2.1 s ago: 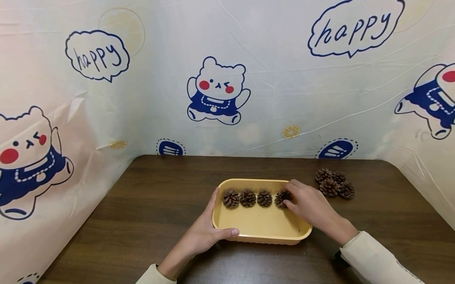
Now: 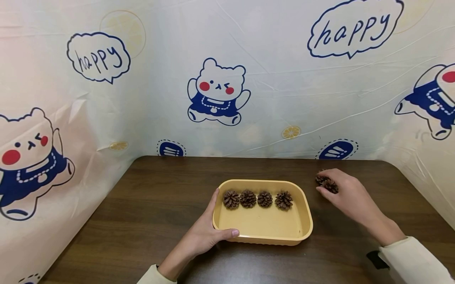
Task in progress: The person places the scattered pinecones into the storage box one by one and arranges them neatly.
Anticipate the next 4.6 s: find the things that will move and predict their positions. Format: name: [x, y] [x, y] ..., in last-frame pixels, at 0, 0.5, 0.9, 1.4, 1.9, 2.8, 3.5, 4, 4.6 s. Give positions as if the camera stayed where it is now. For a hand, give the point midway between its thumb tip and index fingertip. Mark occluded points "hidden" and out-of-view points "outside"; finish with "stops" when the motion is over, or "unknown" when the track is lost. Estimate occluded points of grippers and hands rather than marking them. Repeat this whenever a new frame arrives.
right hand: [313, 182] [328, 178] [338, 180] [342, 182] [343, 186] [343, 188] [343, 189] [343, 188] [349, 187]

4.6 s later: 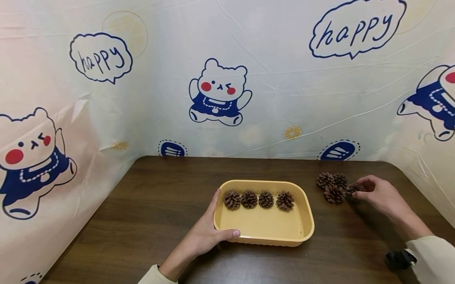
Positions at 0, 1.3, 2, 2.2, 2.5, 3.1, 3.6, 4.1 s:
brown pinecone: [355, 192] [353, 185] [341, 182] [334, 183] [324, 184] [306, 194] [277, 204] [257, 210]
right hand: [351, 188] [346, 182] [333, 180] [326, 180] [317, 182] [298, 193] [269, 204] [248, 209]

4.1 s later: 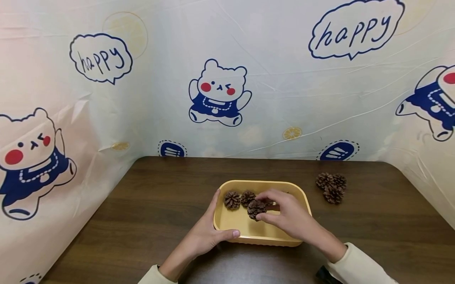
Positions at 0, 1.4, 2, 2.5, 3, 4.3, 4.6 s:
brown pinecone: [257, 210] [234, 219] [234, 220] [234, 221] [232, 221] [230, 219] [230, 219]
right hand: [248, 209] [226, 218] [226, 221] [227, 219] [227, 219] [224, 218] [224, 216]

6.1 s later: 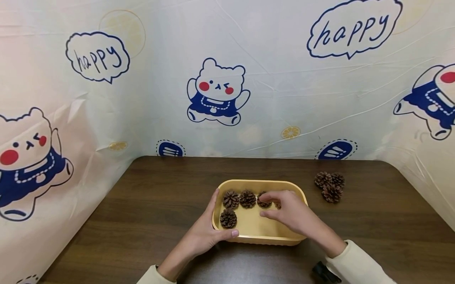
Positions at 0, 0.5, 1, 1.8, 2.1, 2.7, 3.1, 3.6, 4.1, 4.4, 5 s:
right hand: [252, 207] [268, 197] [297, 185] [323, 180] [327, 182] [328, 187] [328, 189] [329, 191] stops

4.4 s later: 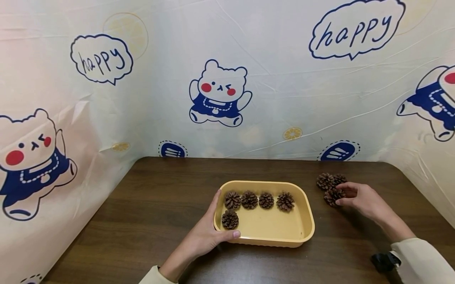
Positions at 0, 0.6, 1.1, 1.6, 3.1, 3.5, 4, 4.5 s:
brown pinecone: [333, 197] [333, 197] [330, 194] [328, 190] [283, 201] [268, 207] [258, 211] [251, 215]
right hand: [330, 195] [330, 195] [326, 193] [323, 188] [275, 201] [260, 207] [251, 209] [243, 213]

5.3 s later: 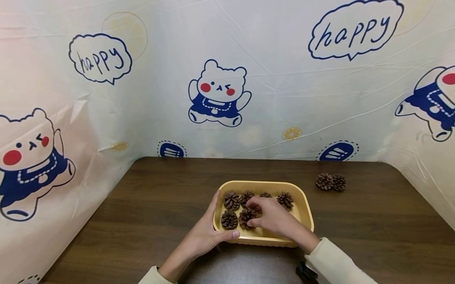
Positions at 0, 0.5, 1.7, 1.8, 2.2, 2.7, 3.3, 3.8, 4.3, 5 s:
right hand: [240, 218] [241, 218] [242, 219] [242, 219] [243, 218] [246, 215] [258, 203] [283, 187] [306, 177] [326, 171]

